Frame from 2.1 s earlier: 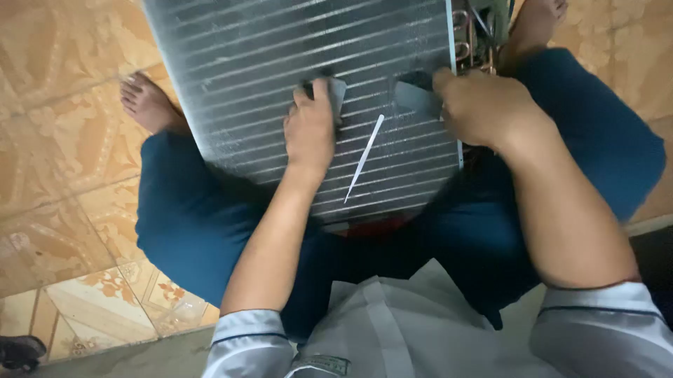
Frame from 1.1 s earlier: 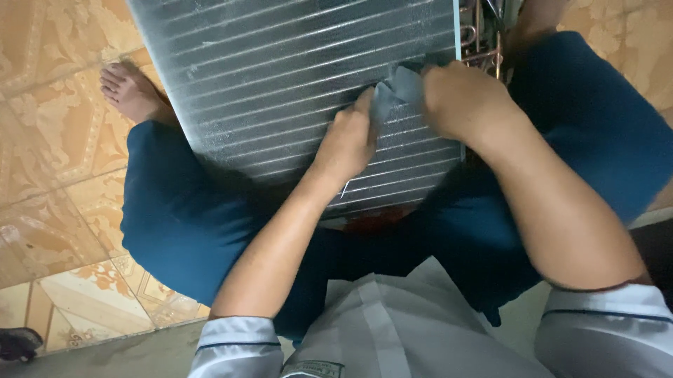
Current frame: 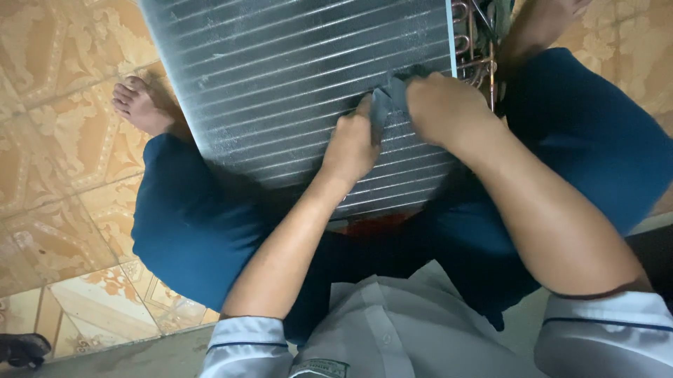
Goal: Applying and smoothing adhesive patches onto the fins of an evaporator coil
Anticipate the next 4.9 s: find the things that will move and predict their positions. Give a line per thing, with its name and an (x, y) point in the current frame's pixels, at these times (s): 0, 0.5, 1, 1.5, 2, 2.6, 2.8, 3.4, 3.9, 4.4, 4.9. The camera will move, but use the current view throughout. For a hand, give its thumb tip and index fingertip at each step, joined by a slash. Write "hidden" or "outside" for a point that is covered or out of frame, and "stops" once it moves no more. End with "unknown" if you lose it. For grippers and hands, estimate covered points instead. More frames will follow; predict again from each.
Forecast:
metal blade with white tape band: (401, 92) (405, 88) (404, 90) (418, 94) (414, 98) (408, 105) (408, 108) (409, 108) (403, 109) (424, 80) (413, 91)
left hand: (374, 147)/(367, 98) (370, 137)/(367, 94) (370, 133)/(371, 90) (375, 142)/(376, 96) (376, 140)/(377, 101) (376, 143)/(376, 112) (377, 142)/(375, 113) (379, 145)/(376, 108) (376, 147)/(375, 105) (378, 131)/(366, 86) (372, 138)/(369, 89)
right hand: (427, 106)/(427, 113) (436, 97)/(434, 98) (431, 108)/(438, 103) (454, 104)/(453, 112) (444, 108)/(447, 108) (449, 123)/(445, 125) (445, 121)/(443, 127) (440, 123)/(444, 127) (436, 120)/(434, 127) (450, 86)/(451, 86) (446, 99)/(439, 95)

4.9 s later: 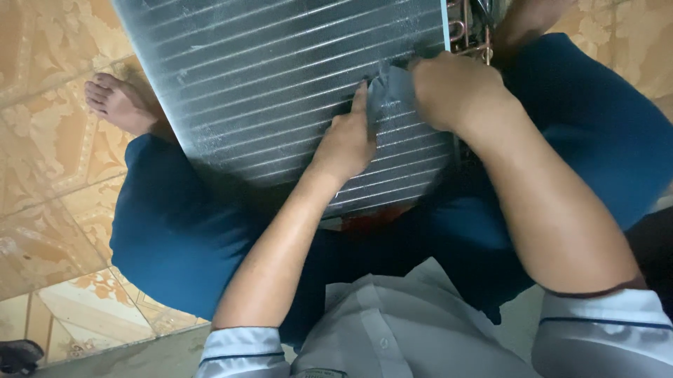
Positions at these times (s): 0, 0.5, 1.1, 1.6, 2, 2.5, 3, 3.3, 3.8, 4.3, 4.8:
metal blade with white tape band: (404, 84) (400, 85) (401, 87) (396, 87) (393, 85) (392, 93) (393, 97) (392, 96) (391, 95) (394, 87) (395, 73)
left hand: (363, 134)/(358, 83) (366, 138)/(353, 90) (366, 139)/(354, 92) (364, 142)/(358, 96) (367, 140)/(357, 97) (369, 142)/(357, 97) (369, 149)/(360, 118) (373, 149)/(363, 120) (369, 147)/(358, 109) (365, 145)/(355, 101) (356, 132)/(361, 73)
right hand: (439, 92)/(431, 87) (436, 94)/(434, 99) (429, 100)/(431, 97) (430, 95)/(428, 100) (427, 100)/(426, 103) (429, 103)/(428, 106) (430, 109)/(427, 115) (424, 112)/(423, 114) (426, 112)/(420, 114) (426, 113)/(420, 113) (425, 85)/(416, 76)

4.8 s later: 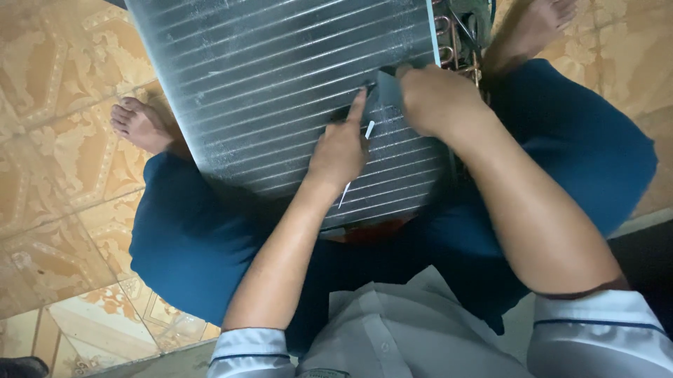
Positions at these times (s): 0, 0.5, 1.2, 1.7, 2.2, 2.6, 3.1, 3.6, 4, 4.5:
flat metal blade: (369, 108) (372, 113) (372, 120) (373, 122) (374, 121) (371, 118) (369, 117) (370, 119) (371, 117) (373, 124)
metal blade with white tape band: (392, 89) (392, 92) (391, 103) (390, 110) (390, 115) (390, 96) (389, 100) (385, 99) (394, 99) (390, 107)
left hand: (356, 143)/(361, 89) (367, 149)/(356, 101) (362, 152)/(355, 115) (367, 151)/(358, 126) (367, 153)/(358, 127) (363, 151)/(357, 117) (362, 152)/(354, 120) (363, 148)/(357, 121) (362, 149)/(362, 118) (365, 153)/(362, 132)
right hand: (420, 100)/(411, 91) (420, 110)/(414, 103) (431, 119)/(422, 122) (423, 122)/(420, 126) (426, 127)/(422, 132) (425, 116)/(416, 108) (423, 115)/(416, 116) (412, 114)/(409, 120) (422, 108)/(420, 111) (422, 121)/(417, 123)

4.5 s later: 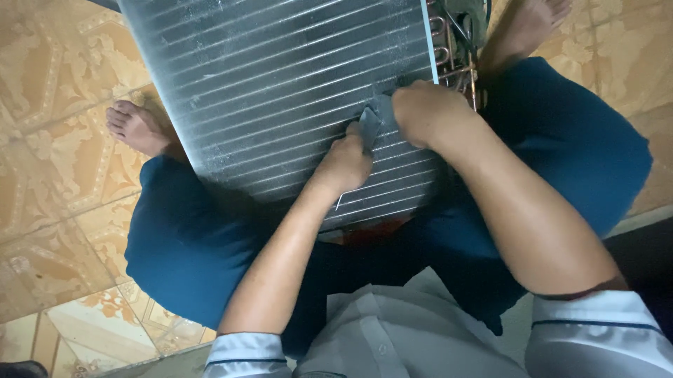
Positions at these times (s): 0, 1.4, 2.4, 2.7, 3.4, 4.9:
flat metal blade: (369, 128) (338, 105) (293, 121) (293, 115) (341, 147) (346, 146)
metal blade with white tape band: (386, 111) (390, 90) (397, 104) stops
thin metal tweezers: (339, 202) (339, 202) hidden hidden (473, 22) hidden
left hand: (361, 157)/(358, 136) (323, 136)/(320, 104) (267, 150)/(269, 101) (269, 140)/(274, 92) (317, 163)/(328, 120) (322, 161)/(335, 125)
right hand: (417, 125)/(413, 127) (420, 90)/(411, 49) (462, 63)/(436, 48) outside/(448, 24) (422, 30)/(419, 37) (428, 20)/(430, 39)

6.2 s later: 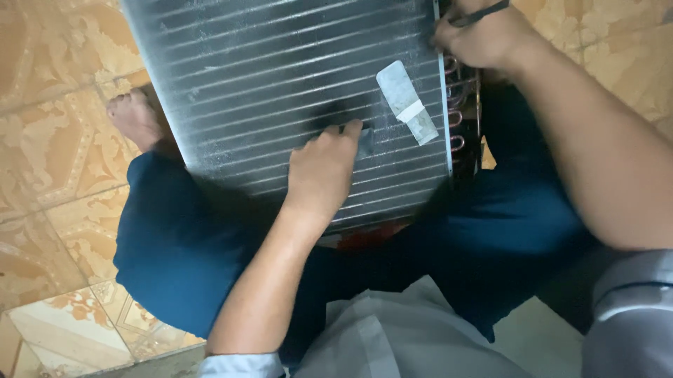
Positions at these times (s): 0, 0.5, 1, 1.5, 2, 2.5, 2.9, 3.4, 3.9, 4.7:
flat metal blade: (361, 144) (361, 150) (362, 154) (362, 152) (362, 153) (362, 153) (360, 158) stops
thin metal tweezers: (478, 15) (468, 24) (468, 25) (472, 17) (468, 26) (475, 14) (463, 33) (460, 41) (467, 34) (475, 29)
left hand: (334, 163)/(350, 126) (334, 163)/(350, 134) (337, 162)/(351, 138) (336, 161)/(349, 135) (336, 161)/(350, 135) (337, 163)/(350, 134) (332, 169)/(346, 136) (334, 161)/(341, 133) (331, 156)/(334, 134) (331, 154)/(335, 131)
right hand: (443, 34)/(435, 35) (430, 41)/(420, 15) (434, 43)/(418, 14) (434, 37)/(440, 24) (435, 41)/(412, 14) (435, 31)/(435, 26) (434, 44)/(417, 20) (440, 44)/(409, 28) (444, 41)/(419, 13) (446, 43)/(427, 12)

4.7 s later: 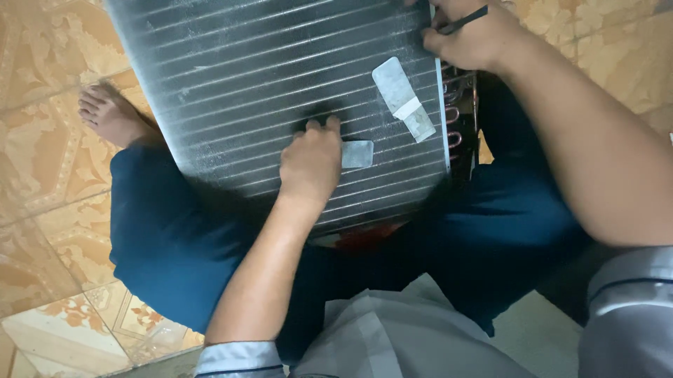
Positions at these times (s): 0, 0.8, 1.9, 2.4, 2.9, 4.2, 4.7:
left hand: (323, 151)/(326, 127) (326, 148)/(329, 128) (334, 147)/(331, 132) (336, 147)/(329, 128) (342, 154)/(333, 128) (345, 157)/(340, 132) (346, 157)/(340, 132)
right hand: (434, 36)/(415, 5) (435, 37)/(408, 13) (439, 34)/(432, 22) (436, 33)/(429, 12) (437, 32)/(440, 26) (431, 36)/(429, 34) (430, 28)/(434, 27)

